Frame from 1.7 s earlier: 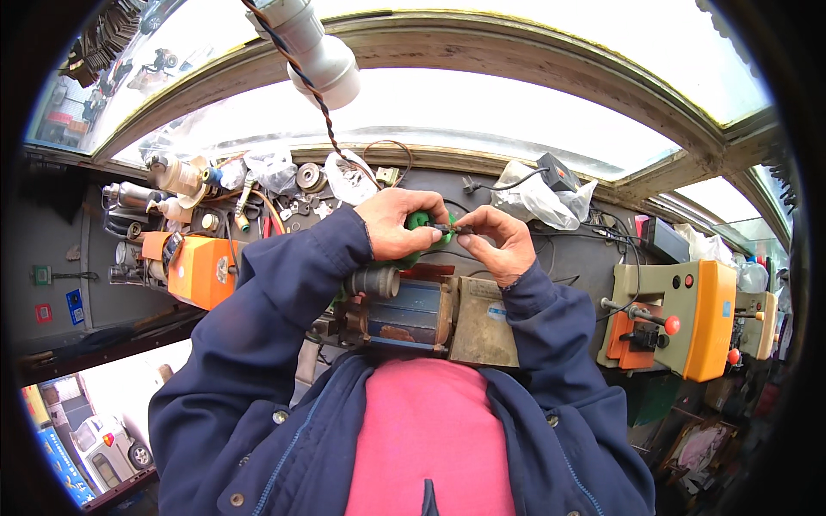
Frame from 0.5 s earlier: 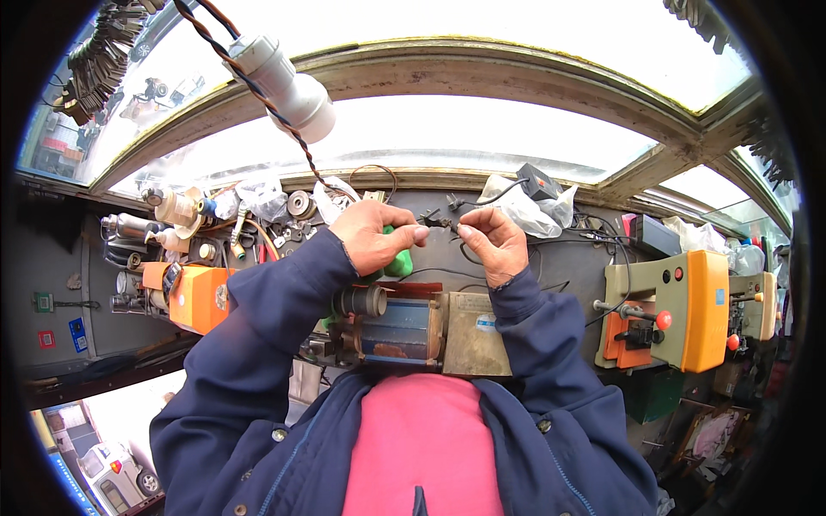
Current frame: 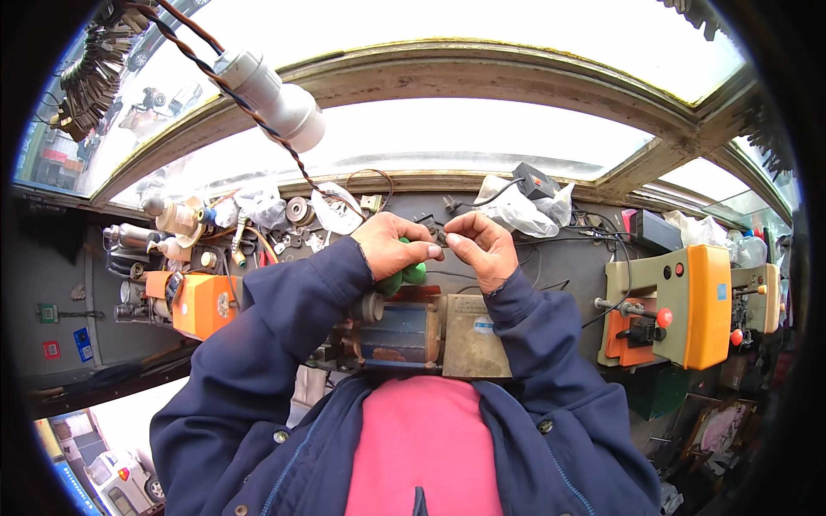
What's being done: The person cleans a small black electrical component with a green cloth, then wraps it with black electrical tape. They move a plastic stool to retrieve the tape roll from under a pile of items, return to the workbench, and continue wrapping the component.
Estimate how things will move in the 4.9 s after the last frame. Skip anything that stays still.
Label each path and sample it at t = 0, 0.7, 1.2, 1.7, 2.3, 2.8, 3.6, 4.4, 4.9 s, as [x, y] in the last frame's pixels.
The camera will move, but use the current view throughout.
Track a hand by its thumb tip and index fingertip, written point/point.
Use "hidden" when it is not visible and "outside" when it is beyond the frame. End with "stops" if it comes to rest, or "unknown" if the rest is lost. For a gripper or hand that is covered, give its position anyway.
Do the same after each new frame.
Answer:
green cloth: [408, 272] [413, 269] [413, 255] [418, 258] [419, 254] [426, 263] [425, 263] [437, 263] [435, 264]
left hand: [435, 251]/[432, 257] [427, 260]/[423, 255] [430, 262]/[425, 248] [428, 256]/[431, 249] [425, 252]/[429, 244] [423, 254]/[427, 249] [417, 256]/[424, 250] stops
right hand: [447, 240]/[448, 229] [450, 243]/[443, 232] [444, 248]/[437, 236] [444, 241]/[437, 232] [440, 243]/[435, 240] [440, 240]/[440, 240] stops

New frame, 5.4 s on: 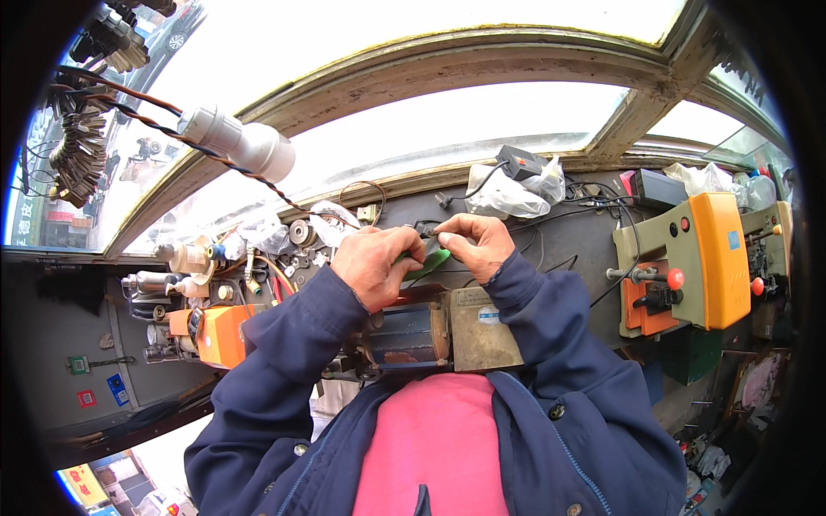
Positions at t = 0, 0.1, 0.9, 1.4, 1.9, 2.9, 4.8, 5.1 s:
green cloth: [429, 263] [430, 263] [426, 267] [429, 265] [427, 267] [404, 259] [412, 261] [411, 262]
left hand: [410, 265]/[413, 256] [410, 266]/[414, 257] [409, 266]/[412, 257] [408, 273]/[414, 265] [406, 273]/[409, 266] [419, 257]/[418, 239] stops
right hand: [443, 237]/[437, 237] [442, 235]/[438, 235] [432, 247]/[436, 243] [432, 237]/[440, 243] [438, 231]/[445, 242] [437, 256]/[437, 248] [437, 244]/[431, 247] [435, 248]/[433, 249]

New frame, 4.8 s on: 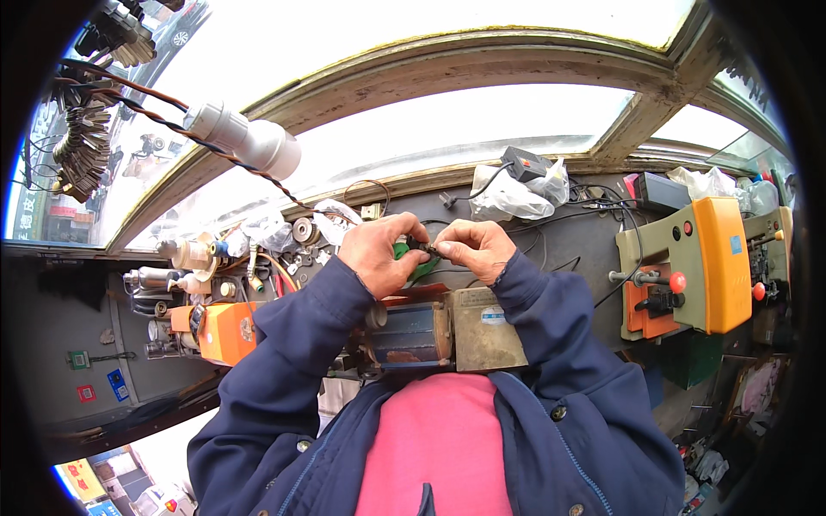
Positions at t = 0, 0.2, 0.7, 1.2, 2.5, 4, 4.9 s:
left hand: [425, 256]/[420, 238] [424, 256]/[419, 239] [425, 257]/[420, 239] [428, 256]/[419, 238] [421, 252]/[419, 237] [418, 244]/[412, 231] [414, 229]/[404, 223]
right hand: [441, 244]/[435, 246] [439, 248]/[437, 249] [440, 247]/[437, 245] [451, 236]/[453, 231] [437, 244]/[433, 247] [457, 241]/[451, 246] [441, 241]/[440, 239]

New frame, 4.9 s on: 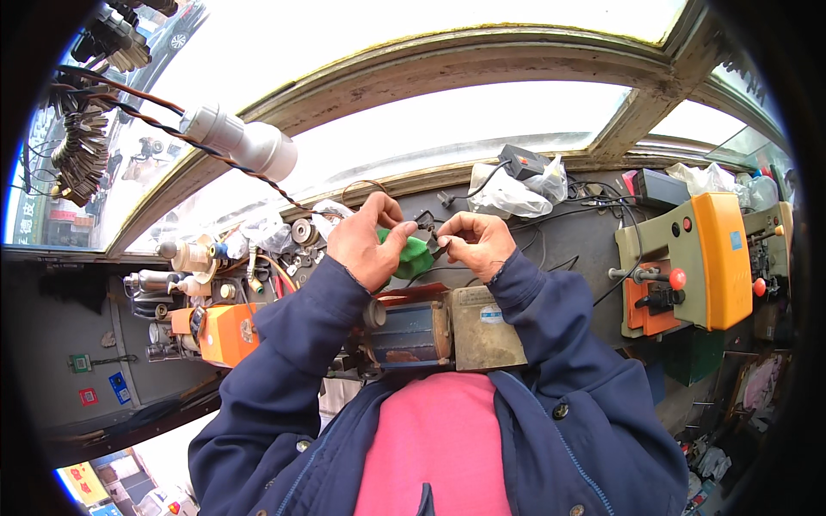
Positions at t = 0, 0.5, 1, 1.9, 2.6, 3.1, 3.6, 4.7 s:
green cloth: [410, 255] [415, 274] [414, 276] stops
left hand: [412, 229]/[402, 222] [425, 250]/[425, 253] [424, 259]/[420, 264] [419, 261]/[412, 263] [420, 265]/[419, 268] [419, 268]/[413, 271] [419, 266]/[416, 271] [414, 258]/[427, 253]

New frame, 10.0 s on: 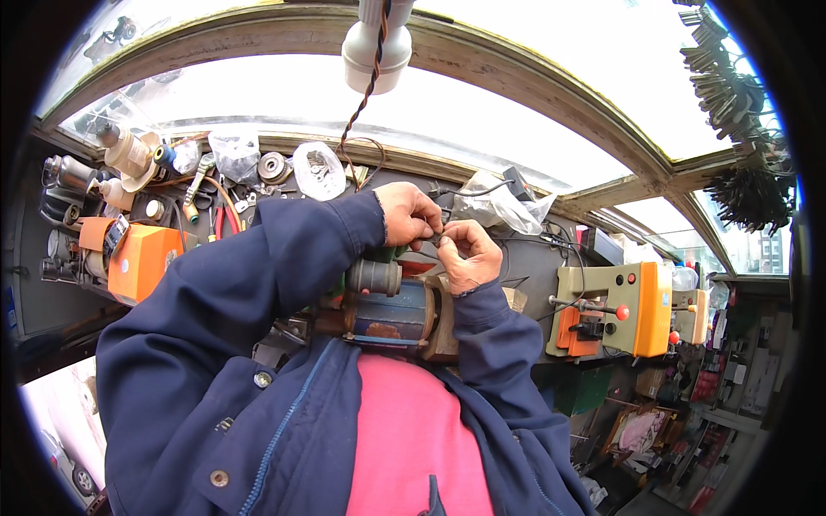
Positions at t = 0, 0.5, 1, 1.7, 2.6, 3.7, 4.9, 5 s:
green cloth: [391, 252] [391, 250] [387, 248] [381, 250] [395, 240] [402, 234] [395, 245] [393, 244]
left hand: [424, 231]/[433, 237] [423, 228]/[433, 233] [421, 226]/[432, 232] [412, 229]/[426, 231] [426, 227]/[436, 212] [425, 229]/[429, 215] [425, 229]/[425, 223] [423, 230]/[423, 226]
right hand: [444, 238]/[445, 234] [450, 235]/[449, 231] [453, 231]/[451, 226] [450, 230]/[457, 213] [449, 232]/[449, 220] [441, 231]/[445, 227] [436, 235]/[439, 231] [435, 236]/[438, 231]

